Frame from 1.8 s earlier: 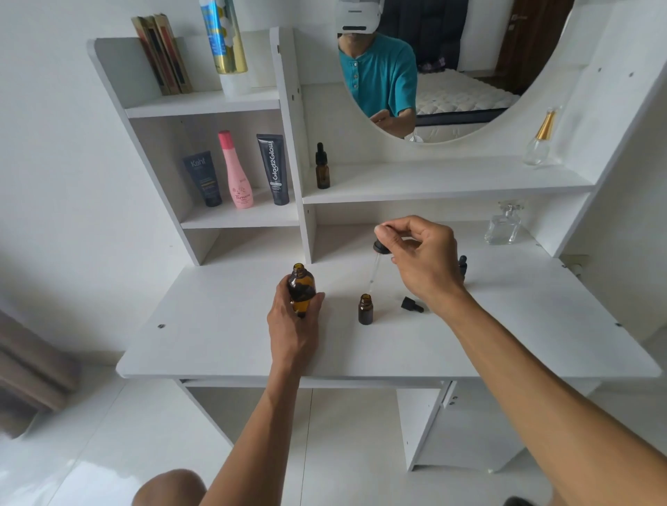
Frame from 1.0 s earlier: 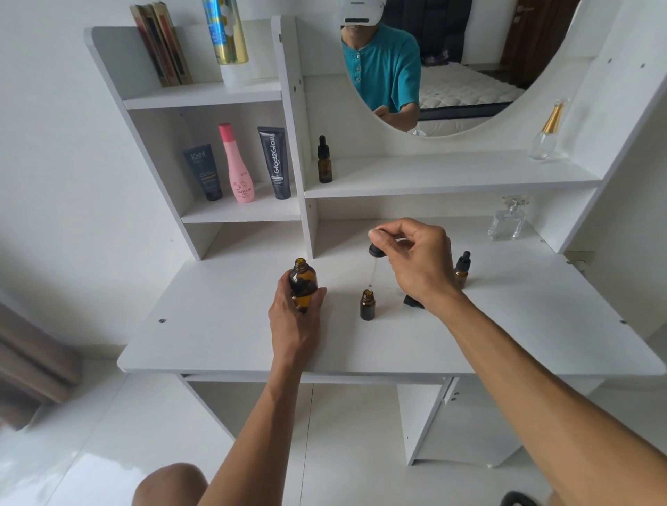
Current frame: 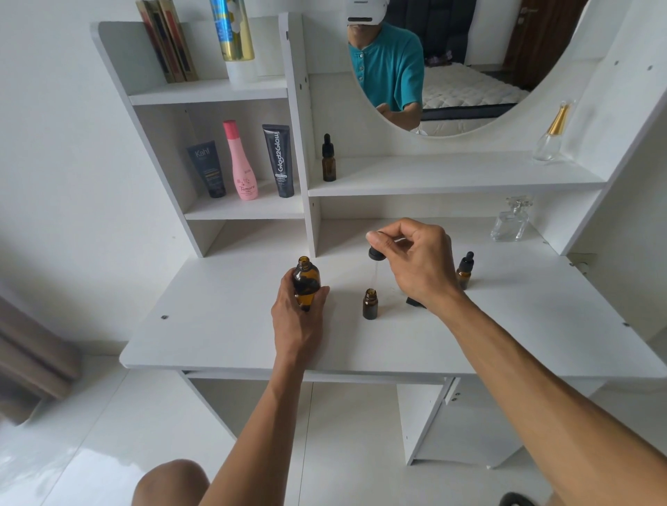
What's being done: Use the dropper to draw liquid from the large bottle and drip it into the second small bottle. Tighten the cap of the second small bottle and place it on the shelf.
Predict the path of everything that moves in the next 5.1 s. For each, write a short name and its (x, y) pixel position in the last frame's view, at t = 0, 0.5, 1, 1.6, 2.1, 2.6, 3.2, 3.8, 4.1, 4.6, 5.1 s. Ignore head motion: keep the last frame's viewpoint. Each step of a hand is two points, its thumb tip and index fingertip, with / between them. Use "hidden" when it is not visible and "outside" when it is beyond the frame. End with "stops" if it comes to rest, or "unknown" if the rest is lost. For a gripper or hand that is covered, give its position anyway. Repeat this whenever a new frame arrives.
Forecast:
large glass dropper with black cap: (376, 254) (376, 256) (376, 244) (304, 209) (302, 248) (303, 263) (302, 262) stops
small black dropper cap: (414, 303) (414, 303) (414, 303) (414, 303) (414, 303) (414, 303) (414, 303) (414, 303) (414, 303) (419, 301) (414, 277)
left hand: (324, 287)/(304, 269) (323, 287)/(305, 269) (323, 288)/(304, 270) (324, 287)/(306, 269) (323, 287)/(305, 269) (322, 288)/(305, 270) (323, 288)/(306, 270) (311, 294)/(277, 276) (352, 303)/(330, 284) (387, 308)/(366, 291) (383, 307)/(368, 296)
right hand: (372, 231)/(374, 242) (370, 231)/(375, 244) (372, 219)/(375, 230) (299, 184)/(304, 191) (292, 231)/(299, 237) (293, 247)/(300, 250) (291, 250)/(302, 245) (371, 230)/(372, 234) (412, 271)/(417, 264) (405, 306)/(413, 289) (405, 282)/(408, 274)

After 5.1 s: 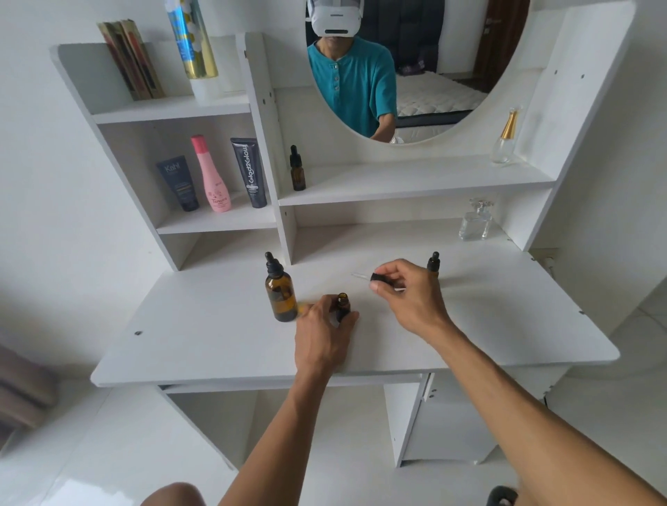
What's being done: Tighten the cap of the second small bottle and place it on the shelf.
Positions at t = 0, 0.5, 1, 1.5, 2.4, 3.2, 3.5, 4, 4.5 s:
small amber glass bottle: (341, 307) (341, 307) (341, 308) (340, 309) (339, 310) (339, 311) (339, 310) (338, 310) (351, 294)
small black dropper cap: (380, 279) (360, 269) (353, 277) (342, 291) (342, 292) (341, 294) (341, 293) (342, 292) (354, 275)
right hand: (374, 284)/(377, 275) (353, 273)/(349, 267) (347, 285)/(341, 275) (341, 295)/(330, 284) (341, 299)/(333, 286) (338, 299)/(332, 285) (340, 298)/(331, 284) (342, 299)/(334, 288) (351, 284)/(349, 270)

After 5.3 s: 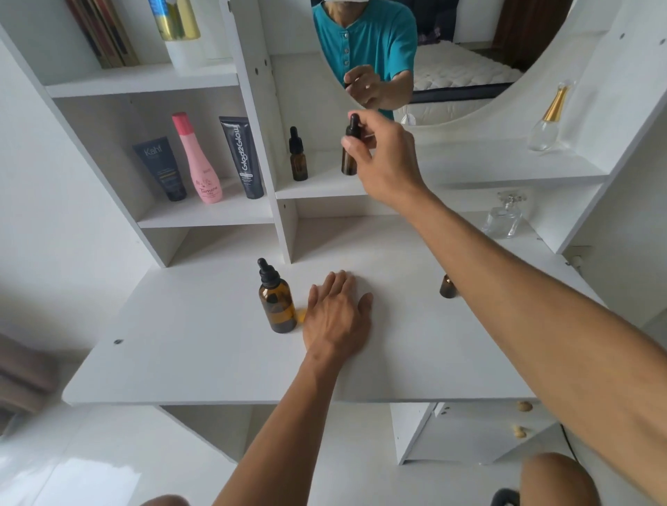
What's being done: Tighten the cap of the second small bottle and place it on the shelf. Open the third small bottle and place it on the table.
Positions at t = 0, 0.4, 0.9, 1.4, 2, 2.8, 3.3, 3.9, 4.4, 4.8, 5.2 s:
small amber glass bottle: (349, 160) (331, 162) stops
small black dropper cap: (353, 128) (331, 132) (328, 138) stops
small amber glass bottle: (448, 289) (448, 289) (448, 289) (448, 289) (448, 289) (445, 292) (371, 319) (348, 322) stops
small black dropper cap: hidden hidden hidden hidden hidden (456, 271) (374, 299) (357, 307) stops
left hand: (364, 291)/(349, 270) (365, 292)/(349, 271) (364, 292)/(349, 272) (365, 293)/(350, 274) (360, 302)/(352, 301) (361, 303)/(354, 298) (369, 333)/(359, 301) (361, 322)/(355, 326) stops
right hand: (348, 137)/(350, 120) (328, 140)/(329, 126) (324, 144)/(327, 128) (320, 153)/(332, 131) (425, 233)/(427, 215) (446, 277)/(447, 262) (366, 303)/(367, 283) (347, 308)/(352, 292) (345, 307)/(349, 290) (347, 305)/(349, 286) (350, 308)/(347, 284)

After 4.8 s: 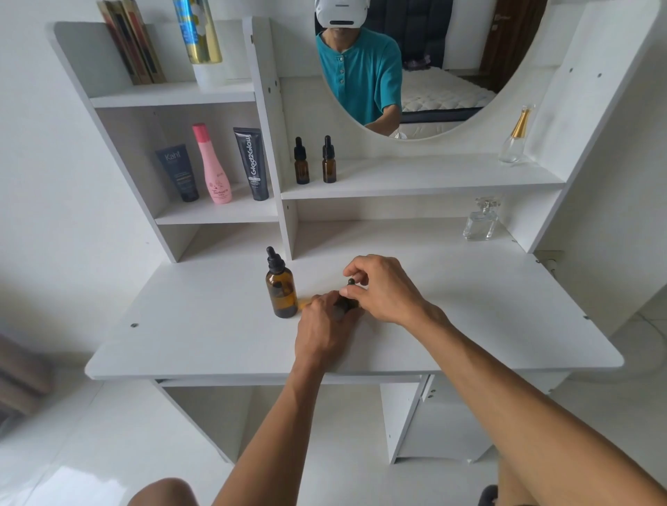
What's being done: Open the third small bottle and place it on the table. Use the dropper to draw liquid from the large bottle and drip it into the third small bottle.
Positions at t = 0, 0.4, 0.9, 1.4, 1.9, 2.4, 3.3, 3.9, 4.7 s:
small black dropper cap: (351, 286) (351, 286) (352, 285) (390, 254) (395, 288) (396, 289) (398, 285) stops
left hand: (361, 305)/(352, 309) (360, 305)/(350, 312) (361, 304)/(349, 314) (363, 306)/(352, 304) (362, 309)/(352, 303) (362, 308)/(353, 304) (361, 308)/(352, 304) (362, 309)/(352, 302) (310, 303)/(292, 307)
right hand: (343, 290)/(345, 274) (346, 292)/(343, 272) (345, 296)/(343, 279) (379, 261)/(382, 252) (385, 291)/(389, 283) (382, 292)/(390, 278) (381, 293)/(391, 276) (380, 294)/(391, 276) (351, 262)/(357, 248)

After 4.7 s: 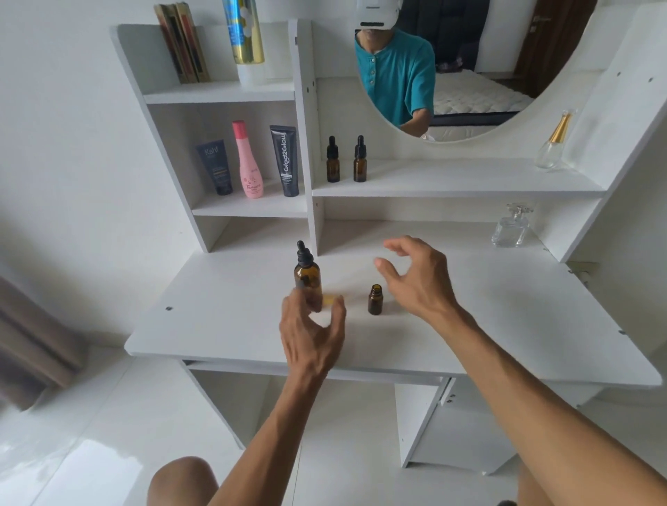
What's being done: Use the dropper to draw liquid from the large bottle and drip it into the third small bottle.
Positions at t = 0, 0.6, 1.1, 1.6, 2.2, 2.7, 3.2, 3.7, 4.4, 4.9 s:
large glass dropper with black cap: (304, 255) (305, 253) (306, 232) (306, 233) (308, 260) (308, 258) (319, 212) (381, 216) (393, 242) (390, 245)
left hand: (337, 298)/(319, 301) (322, 282)/(303, 267) stops
right hand: (379, 260)/(385, 247) (300, 254)/(303, 245) (299, 219)/(298, 218) (298, 216)/(300, 222) (301, 241)/(304, 248) (301, 239)/(305, 246) (314, 191)/(317, 194) (383, 194)/(381, 196) (393, 223)/(390, 228) (388, 225)/(387, 233)

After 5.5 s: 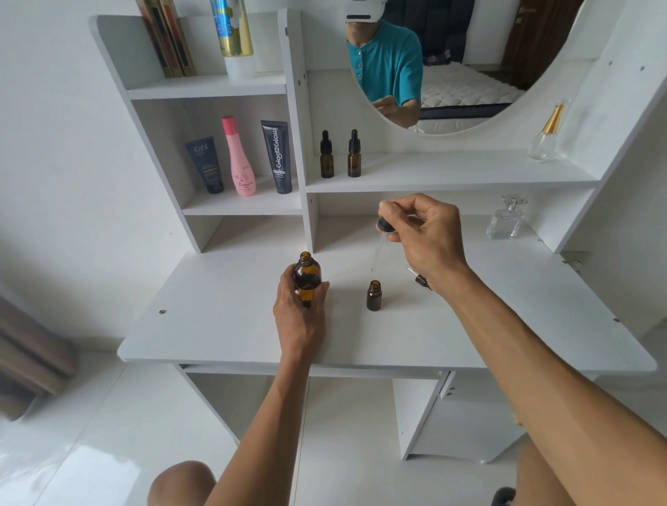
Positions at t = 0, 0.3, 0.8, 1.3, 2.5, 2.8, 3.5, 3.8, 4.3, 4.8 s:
large glass dropper with black cap: (386, 224) (344, 200) (301, 205) (303, 228) (305, 260) (306, 253) (317, 210) (342, 195) (399, 221) (396, 234)
right hand: (383, 203)/(384, 210) (338, 174)/(342, 177) (287, 185)/(298, 189) (290, 210)/(300, 216) (295, 244)/(300, 247) (297, 235)/(301, 237) (311, 191)/(314, 190) (339, 171)/(341, 174) (398, 198)/(399, 205) (393, 213)/(394, 218)

